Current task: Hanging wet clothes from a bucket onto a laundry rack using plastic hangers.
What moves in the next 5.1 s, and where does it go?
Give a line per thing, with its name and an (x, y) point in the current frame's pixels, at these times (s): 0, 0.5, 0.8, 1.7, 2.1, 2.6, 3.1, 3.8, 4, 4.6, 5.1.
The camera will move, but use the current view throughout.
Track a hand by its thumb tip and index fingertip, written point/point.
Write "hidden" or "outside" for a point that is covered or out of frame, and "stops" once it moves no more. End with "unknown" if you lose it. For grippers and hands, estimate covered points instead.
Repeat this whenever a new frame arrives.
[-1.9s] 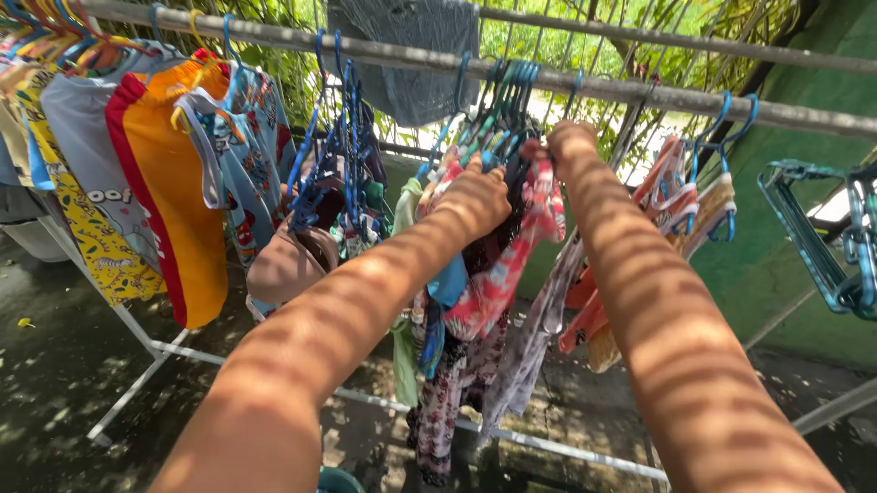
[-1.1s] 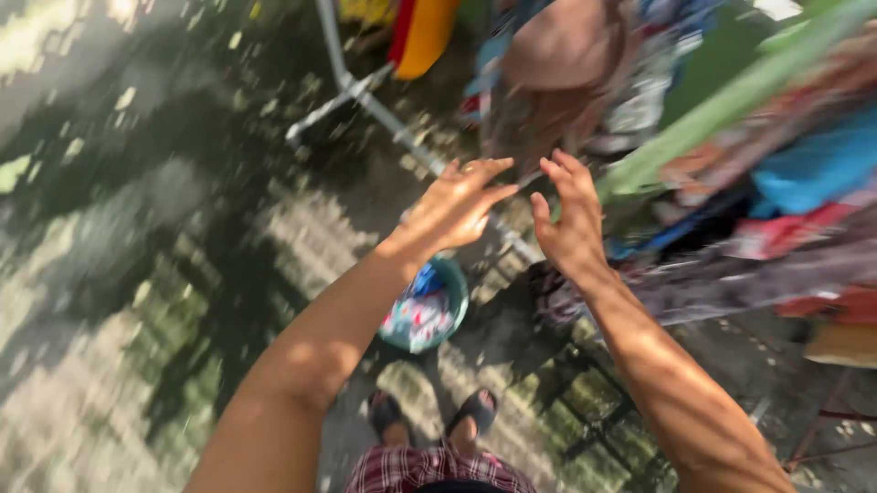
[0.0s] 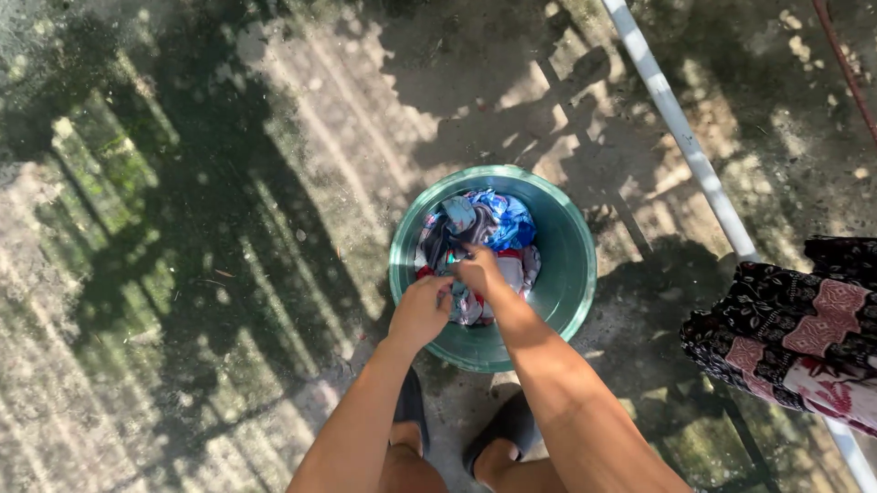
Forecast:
dark gray underwear: (444, 244) (521, 332) (702, 267) hidden hidden hidden hidden hidden hidden hidden hidden
left hand: (448, 297)/(451, 279) (466, 321)/(472, 302) (314, 126)/(357, 204) unknown
right hand: (457, 263)/(465, 240) (568, 293)/(574, 280) outside unknown

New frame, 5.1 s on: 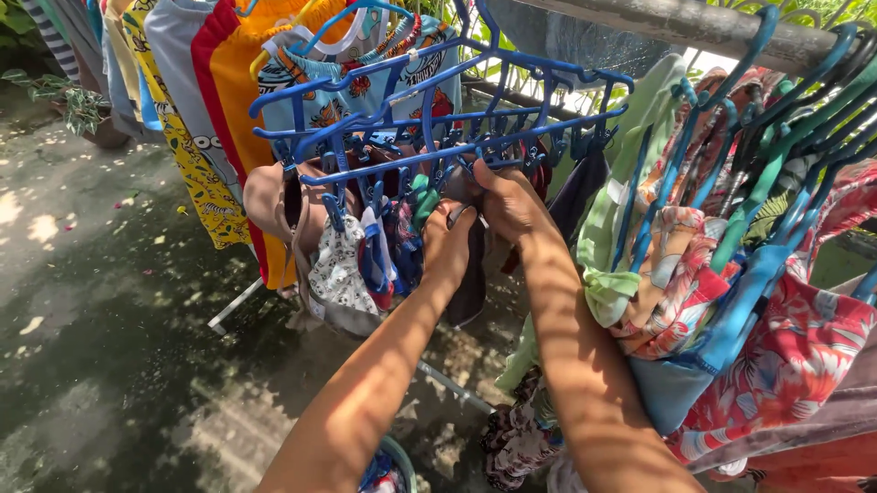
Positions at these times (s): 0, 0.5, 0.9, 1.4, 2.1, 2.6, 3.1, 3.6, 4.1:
dark gray underwear: (467, 267) (470, 264) (479, 254) (436, 232) stops
blue multi-clip hanger: (445, 116) (447, 113) (428, 124) hidden hidden hidden hidden hidden hidden
left hand: (470, 210)/(466, 209) (455, 200)/(460, 212) (459, 192)/(465, 197) (437, 263)/(444, 252) outside outside outside outside outside
right hand: (487, 159)/(476, 155) (483, 165)/(465, 164) (481, 163)/(466, 157) (465, 245)/(479, 232) outside outside outside outside outside/(278, 480)

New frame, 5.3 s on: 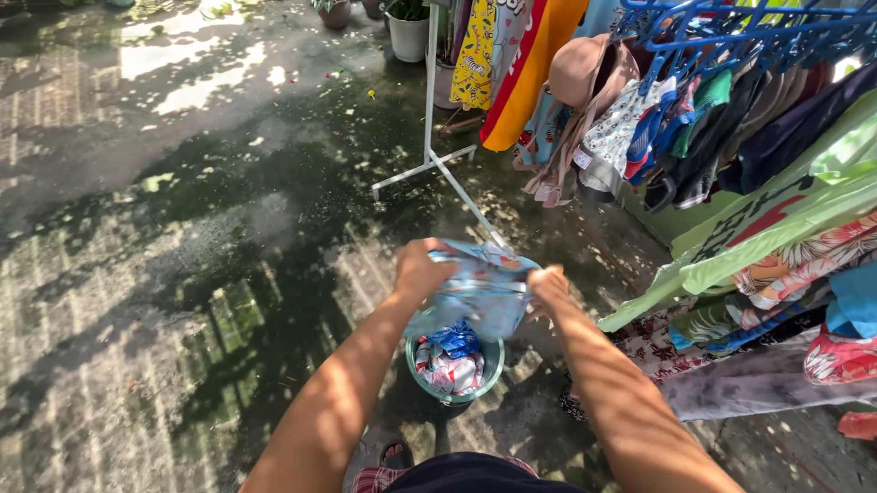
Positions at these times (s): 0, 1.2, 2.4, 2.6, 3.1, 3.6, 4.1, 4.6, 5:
light blue cartoon-print pants: (477, 288) (437, 256) (427, 242) (434, 244) (437, 184) (421, 224) (421, 233) (405, 167) (407, 260)
left hand: (454, 268)/(447, 251) (408, 282)/(409, 280) (373, 258)/(363, 244) (353, 300)/(366, 259) (342, 275)/(350, 253) (332, 275)/(347, 247) (365, 294)/(367, 253) (368, 159)/(362, 142) (357, 306)/(366, 283)
right hand: (492, 266)/(493, 266) (521, 278)/(523, 279) (491, 267)/(488, 250) (491, 278)/(501, 254) (490, 209)/(475, 188) (490, 251)/(494, 240) (477, 244)/(474, 236) (471, 172)/(457, 159) (466, 258)/(459, 255)

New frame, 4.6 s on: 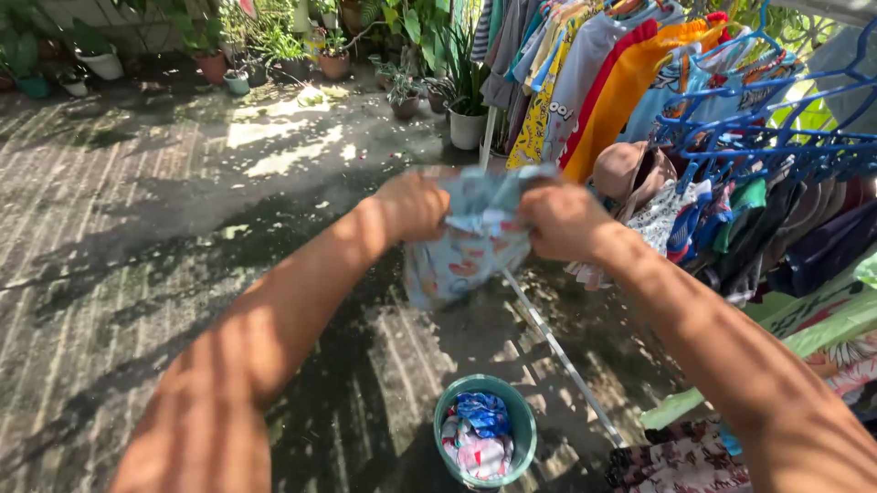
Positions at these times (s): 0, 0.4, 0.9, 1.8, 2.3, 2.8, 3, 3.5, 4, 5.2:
light blue cartoon-print pants: (469, 240) (459, 324) (449, 229) (454, 307) (449, 363) (435, 248) (443, 166) (448, 289) (489, 286) outside
left hand: (437, 230)/(433, 215) (409, 363)/(418, 341) (420, 237)/(408, 210) (396, 278)/(408, 265) (380, 293)/(369, 282) (381, 215)/(377, 204) (371, 173)/(365, 152) (404, 182)/(382, 179) (457, 187)/(459, 174) outside
right hand: (530, 249)/(518, 237) (516, 328)/(508, 325) (519, 243)/(506, 229) (506, 292)/(518, 284) (504, 303)/(511, 293) (510, 201)/(511, 192) (541, 139)/(523, 127) (530, 220)/(520, 207) (585, 296)/(586, 283) unknown

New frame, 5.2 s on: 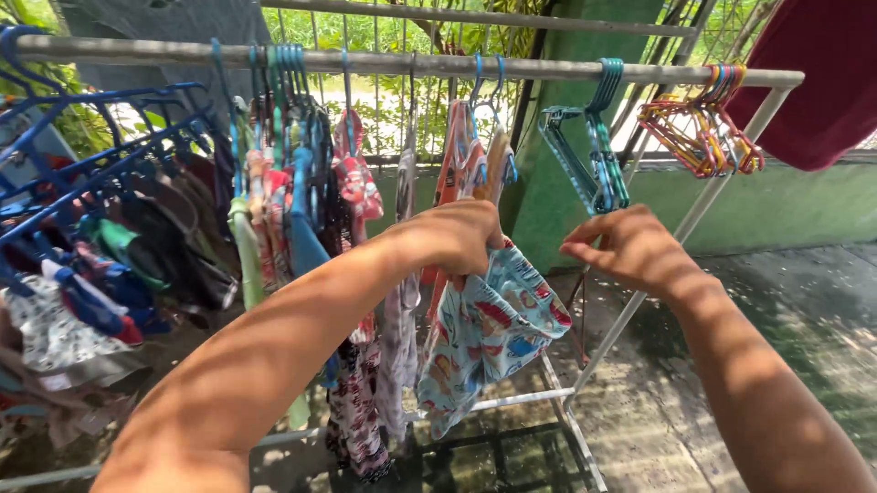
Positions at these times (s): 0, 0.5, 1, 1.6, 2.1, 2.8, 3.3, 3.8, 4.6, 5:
light blue cartoon-print pants: (486, 326) (539, 273) (509, 274) (520, 256) (510, 256) (402, 315) outside outside outside outside
red plastic hanger: (678, 134) (678, 134) (692, 114) (671, 60) (695, 58) (605, 122) (94, 246) outside outside outside
left hand: (470, 267)/(498, 248) (515, 226)/(536, 212) (497, 228)/(517, 220) (495, 219)/(518, 204) (491, 218)/(511, 212) (370, 259)/(389, 226) outside/(47, 383) outside outside outside

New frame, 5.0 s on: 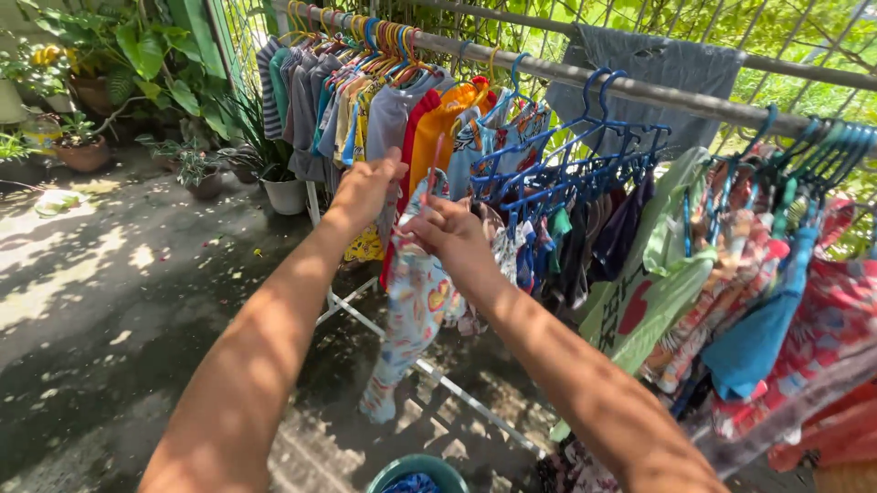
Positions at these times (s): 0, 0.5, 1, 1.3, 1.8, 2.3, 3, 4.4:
light blue cartoon-print pants: (415, 294) (387, 224) (416, 209) (485, 182) (521, 156) (492, 208) stops
red plastic hanger: (428, 205) (392, 141) (441, 132) (513, 99) (541, 96) hidden hidden hidden
blue multi-clip hanger: (573, 164) (573, 164) (598, 165) (619, 160) (600, 152) (575, 197) stops
bright blue patterned garment: (411, 485) (411, 485) (411, 485) (411, 485) (411, 485) (411, 485) (411, 485) (406, 460)
left hand: (397, 156)/(402, 165) (353, 191)/(359, 156) (407, 162)/(420, 130) (476, 129)/(491, 102) (519, 127)/(528, 108) (462, 253)/(459, 214) outside (351, 477)/(355, 463)
right hand: (417, 223)/(416, 197) (428, 145)/(430, 142) (485, 183)/(511, 200) (507, 182)/(530, 203) (510, 191)/(521, 206) (488, 237)/(483, 224) outside (431, 438)/(433, 436)

